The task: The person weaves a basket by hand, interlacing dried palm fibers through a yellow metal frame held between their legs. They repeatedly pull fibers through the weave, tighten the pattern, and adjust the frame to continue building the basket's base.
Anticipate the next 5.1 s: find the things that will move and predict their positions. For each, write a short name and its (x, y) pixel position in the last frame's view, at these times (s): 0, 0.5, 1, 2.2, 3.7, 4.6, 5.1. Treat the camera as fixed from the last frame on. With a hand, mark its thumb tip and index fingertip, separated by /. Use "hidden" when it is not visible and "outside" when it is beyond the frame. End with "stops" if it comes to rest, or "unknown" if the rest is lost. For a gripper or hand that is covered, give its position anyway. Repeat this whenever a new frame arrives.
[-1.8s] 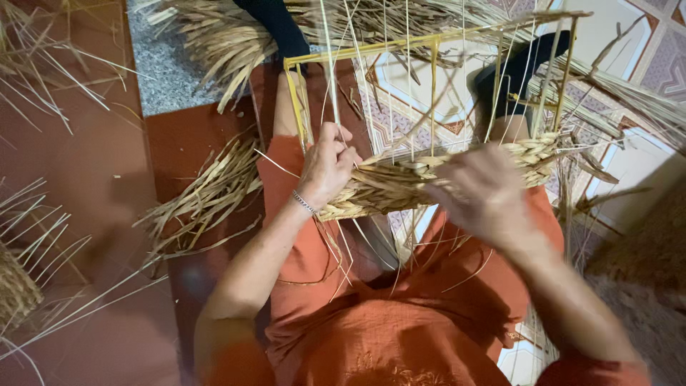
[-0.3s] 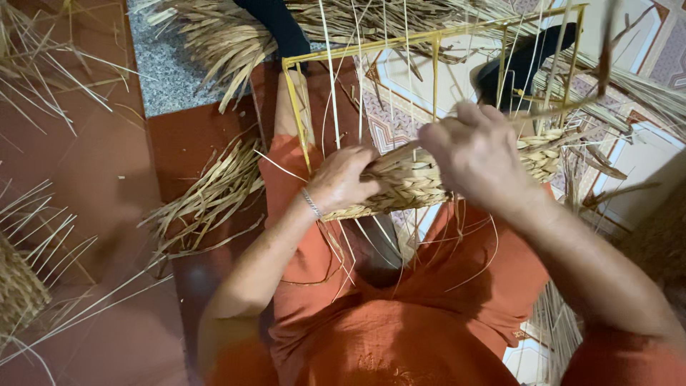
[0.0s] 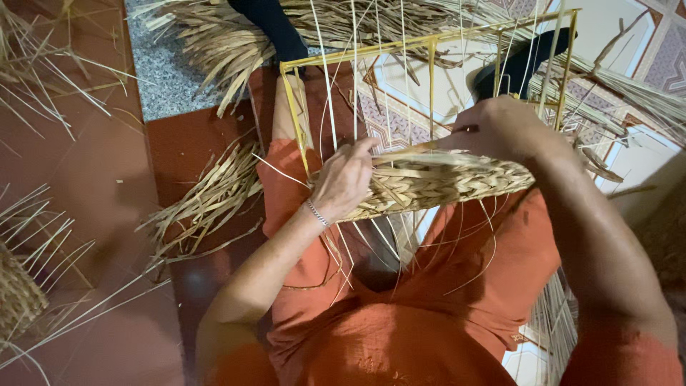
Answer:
left hand: (370, 155)/(377, 144) (374, 166)/(367, 165) (373, 159)/(376, 144) (388, 173)/(384, 172) (355, 279)/(347, 257) (241, 234)/(235, 225) (254, 208)/(250, 208)
right hand: (439, 146)/(452, 139) (396, 161)/(421, 162) (398, 197)/(421, 170) (403, 154)/(412, 152) (467, 196)/(472, 190) (474, 181)/(476, 176) (455, 177)/(458, 174)

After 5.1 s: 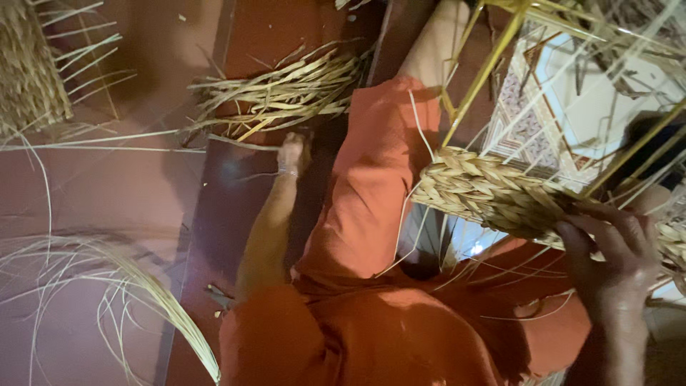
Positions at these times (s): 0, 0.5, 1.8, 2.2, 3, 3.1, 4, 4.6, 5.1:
yellow metal basket frame with partial weave: (536, 184) (571, 206) (562, 202) (553, 199) (558, 196) (553, 192) (543, 190) (549, 198) (539, 193)
dried palm fiber strand: (263, 147) (366, 192) hidden (556, 210) (565, 202) (562, 199) hidden hidden hidden
left hand: (315, 128)/(312, 125) (409, 227)/(413, 217) (492, 168)/(506, 151) (474, 179)/(472, 176) (465, 182)/(467, 180) (479, 167)/(485, 156) (499, 157)/(510, 154) (518, 187)/(504, 171) (501, 172)/(504, 165)
right hand: (565, 222)/(574, 222) (431, 235)/(429, 216) unknown

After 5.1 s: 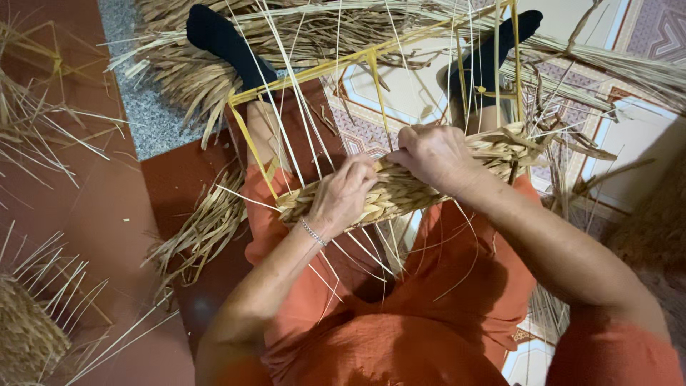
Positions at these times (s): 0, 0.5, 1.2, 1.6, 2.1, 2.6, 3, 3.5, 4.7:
yellow metal basket frame with partial weave: (399, 172) (402, 168) (403, 168) (400, 170) (401, 171) (397, 174) (394, 170) (385, 173) (373, 180)
left hand: (371, 174)/(369, 168) (375, 155)/(352, 121) (375, 163)/(387, 155) (372, 172)/(381, 155) (379, 148)/(379, 143) (357, 184)/(362, 171) (279, 178)/(269, 172) (255, 166)/(258, 160) (244, 154)/(232, 137)
right hand: (386, 157)/(407, 147) (486, 149)/(503, 146) (453, 186)/(445, 175) (414, 120)/(410, 115) (395, 133)/(388, 125) (403, 131)/(397, 124) (416, 136)/(404, 134) (409, 142)/(403, 146) (526, 161)/(509, 163)

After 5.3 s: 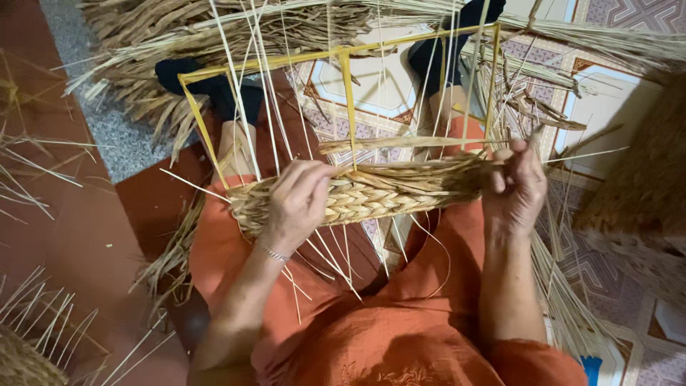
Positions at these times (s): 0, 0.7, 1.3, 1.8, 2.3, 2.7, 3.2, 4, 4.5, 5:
left hand: (321, 173)/(330, 170) (362, 157)/(363, 156) (369, 154)/(366, 157) (356, 175)/(371, 158) (380, 169)/(376, 166) (369, 170)/(364, 170) (367, 151)/(358, 118) (375, 180)/(389, 148) (387, 157)/(387, 158) (373, 162)/(373, 165)
right hand: (529, 151)/(517, 143) (558, 153)/(538, 156) (484, 209)/(488, 201) (415, 188)/(413, 175) (413, 153)/(416, 152) (390, 161)/(409, 155) (479, 162)/(495, 153) (427, 161)/(424, 155) (430, 148)/(428, 149) (410, 165)/(425, 160)

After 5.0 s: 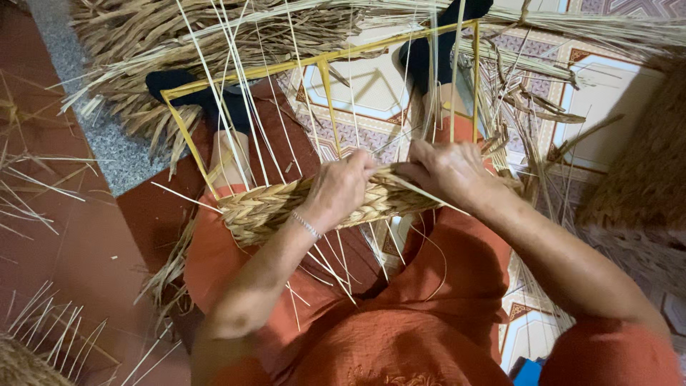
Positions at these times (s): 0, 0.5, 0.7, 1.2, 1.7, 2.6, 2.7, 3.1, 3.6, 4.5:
left hand: (368, 165)/(368, 168) (371, 152)/(375, 134) (385, 154)/(386, 147) (382, 168)/(397, 155) (403, 182)/(389, 176) (385, 160)/(390, 156) (389, 162)/(388, 164) (389, 154)/(380, 158) (392, 149)/(398, 137) (410, 159)/(410, 155)
right hand: (405, 167)/(420, 160) (465, 166)/(481, 142) (426, 189)/(423, 169) (458, 185)/(459, 184) (443, 142)/(452, 148) (444, 163)/(446, 152) (425, 165)/(427, 148) (418, 166)/(432, 150) (413, 204)/(427, 178) (441, 151)/(438, 148)

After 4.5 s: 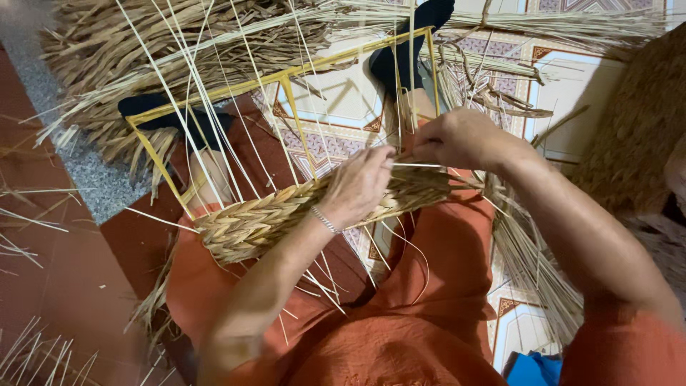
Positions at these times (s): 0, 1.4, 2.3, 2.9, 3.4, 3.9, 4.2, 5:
yellow metal basket frame with partial weave: (319, 184) (339, 183) (380, 165) (363, 166) (327, 185) (316, 187) stops
dried palm fiber strand: hidden hidden hidden (200, 278) (313, 275) (392, 205) (445, 158) (450, 158)
small bunch of dried palm fibers: (154, 300) (154, 300) (163, 275) (197, 340) (184, 366) stops
left hand: (386, 164)/(386, 161) (162, 241)/(155, 242) (206, 249)/(177, 250) (202, 282)/(204, 282) (324, 277)/(324, 272) (373, 171)/(369, 151) (366, 176)/(366, 172) (366, 156)/(352, 116)
right hand: (415, 154)/(412, 151) (459, 166)/(451, 154) (501, 136)/(492, 138) (470, 140)/(464, 139) (377, 242)/(363, 214) unknown

